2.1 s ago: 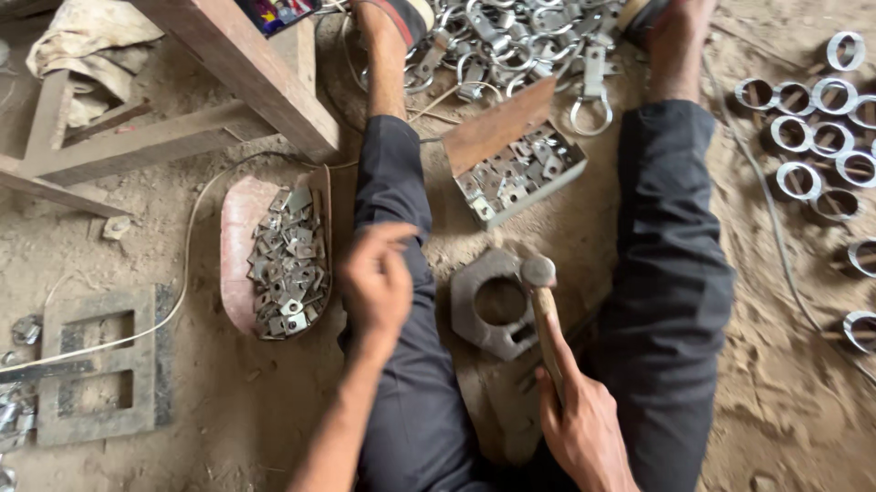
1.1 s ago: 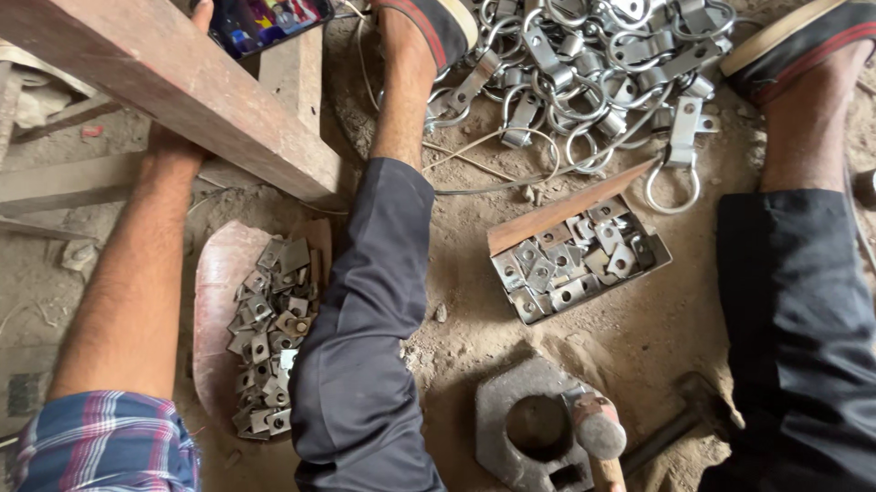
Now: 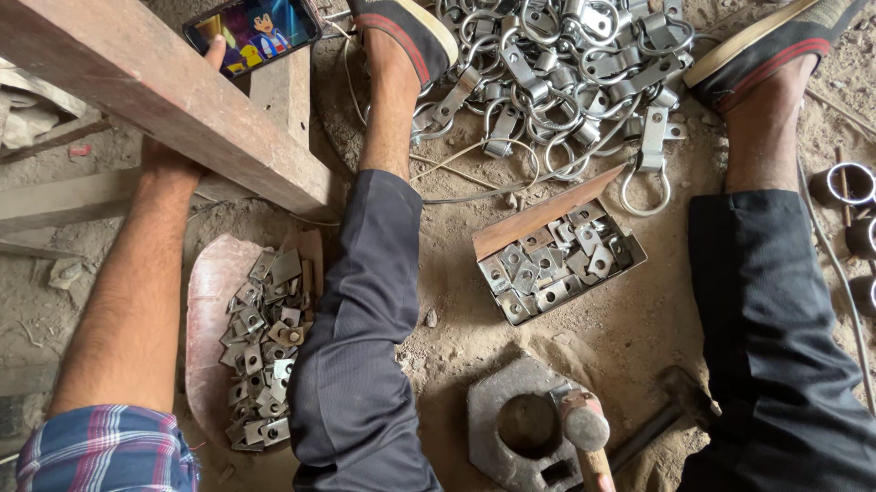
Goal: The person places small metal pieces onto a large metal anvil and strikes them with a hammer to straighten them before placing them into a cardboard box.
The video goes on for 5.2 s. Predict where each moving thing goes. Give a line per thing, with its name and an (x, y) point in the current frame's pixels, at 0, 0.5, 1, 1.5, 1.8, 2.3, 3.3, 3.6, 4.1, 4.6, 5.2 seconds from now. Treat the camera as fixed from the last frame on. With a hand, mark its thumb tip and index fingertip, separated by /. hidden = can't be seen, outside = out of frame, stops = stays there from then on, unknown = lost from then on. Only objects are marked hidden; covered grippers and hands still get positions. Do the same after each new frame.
wooden-handled hammer: (593, 459) (596, 456) (594, 456) (594, 459) (594, 461) (598, 461) (617, 428) (599, 452) (606, 463) (605, 455) (615, 450)
black smartphone: (255, 31) (254, 34) (253, 34) (248, 30) (256, 32) (253, 31) hidden hidden hidden (256, 85) (256, 85)
left hand: (226, 98)/(212, 54) (225, 101)/(182, 58) (229, 125)/(202, 85) (243, 77)/(186, 19) (249, 85)/(197, 28) (241, 82)/(195, 32) (227, 252)/(256, 202) (298, 294)/(306, 258) outside/(437, 425) (359, 379)/(343, 344) (548, 361)/(549, 317)
right hand: (811, 26)/(778, 12) (790, 20)/(781, 13) (790, 24)/(785, 16) (781, 31)/(781, 18) (790, 28)/(788, 19) (792, 26)/(788, 18) (644, 428)/(634, 389) outside/(609, 453) outside/(614, 453) (802, 54)/(815, 20) (823, 38)/(808, 17)

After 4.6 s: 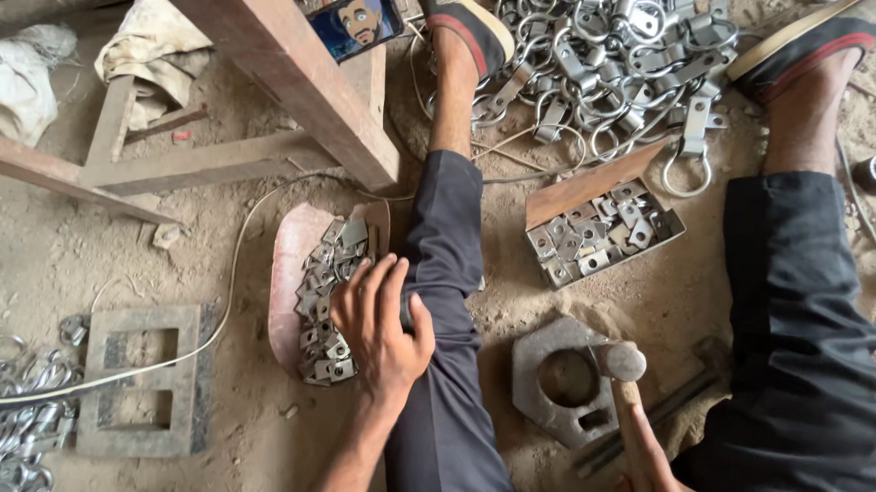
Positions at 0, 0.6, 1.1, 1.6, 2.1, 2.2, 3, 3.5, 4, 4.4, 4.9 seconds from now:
wooden-handled hammer: (628, 406) (638, 403) (642, 416) (690, 419) (652, 406) (656, 404) (676, 408) (663, 407) (652, 400) (664, 396) (657, 370)
small metal plate with a hole: hidden hidden hidden (607, 349) (607, 349) (607, 349) (606, 351) (605, 345) (594, 339) (603, 336) (598, 319)
left hand: (414, 295)/(403, 263) (580, 291)/(583, 250) (577, 317)/(594, 305) (579, 312)/(598, 298) (570, 313)/(596, 302) (576, 321)/(600, 309) (592, 364)/(609, 336) (585, 370)/(604, 327) (585, 357)/(598, 320) (584, 351)/(605, 308) (571, 329)/(599, 280)
right hand: (834, 19)/outside (855, 5)/outside (643, 481)/(663, 423) (665, 448)/(701, 389) (642, 454)/(647, 386) (647, 451)/(658, 388) (659, 439)/(692, 396) (647, 447)/(672, 395) (639, 442)/(659, 383) (650, 439)/(668, 380) (648, 415)/(659, 350)

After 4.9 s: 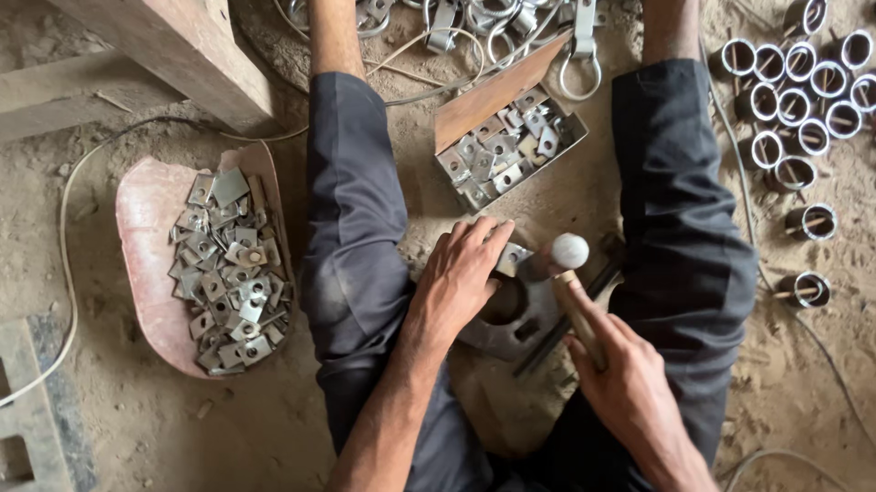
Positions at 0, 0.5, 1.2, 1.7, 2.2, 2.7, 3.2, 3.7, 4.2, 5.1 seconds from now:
wooden-handled hammer: (572, 298) (571, 312) (549, 307) (552, 308) (553, 314) (549, 317) (547, 315) (552, 316) (550, 335) (565, 318)
small metal plate with a hole: (512, 258) (515, 268) (504, 278) (506, 271) (509, 270) (503, 266) (502, 265) (501, 264) (498, 255) (499, 245)
left hand: (486, 273)/(508, 218) (484, 251)/(493, 223) (486, 269)/(505, 234) (507, 291)/(516, 248) (507, 291)/(514, 246) (499, 284)/(511, 244) (503, 286)/(510, 239) (502, 282)/(508, 236) (504, 269)/(504, 227) (505, 265)/(507, 221)
right hand: (568, 343)/(573, 278) (559, 350)/(575, 290) (548, 349)/(549, 287) (547, 350)/(556, 289) (545, 355)/(561, 288) (542, 354)/(554, 288) (539, 351)/(551, 285) (542, 355)/(557, 290) (541, 368)/(561, 311) (568, 394)/(585, 335)

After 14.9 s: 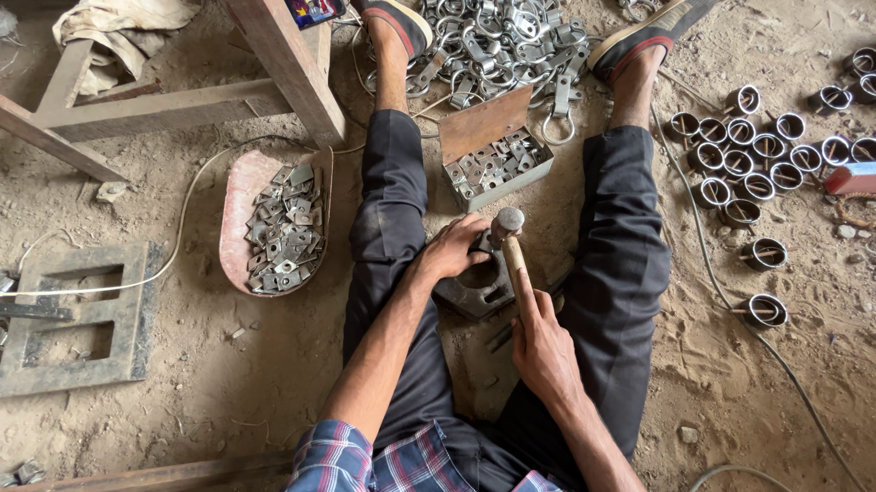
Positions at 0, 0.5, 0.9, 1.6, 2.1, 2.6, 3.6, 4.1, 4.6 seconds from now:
wooden-handled hammer: (515, 260) (514, 260) (520, 256) (532, 249) (536, 250) (531, 252) (514, 261) (540, 251) (513, 265)
small metal plate with a hole: (485, 242) (484, 242) (485, 242) (487, 239) (496, 247) (495, 246) (457, 198) (478, 233) (449, 192)
left hand: (489, 260)/(492, 224) (489, 260)/(492, 226) (489, 260)/(492, 226) (487, 257)/(490, 224) (492, 265)/(503, 232) (491, 264)/(497, 232) (445, 220)/(461, 187) (491, 230)/(487, 225) (452, 192)/(445, 183)

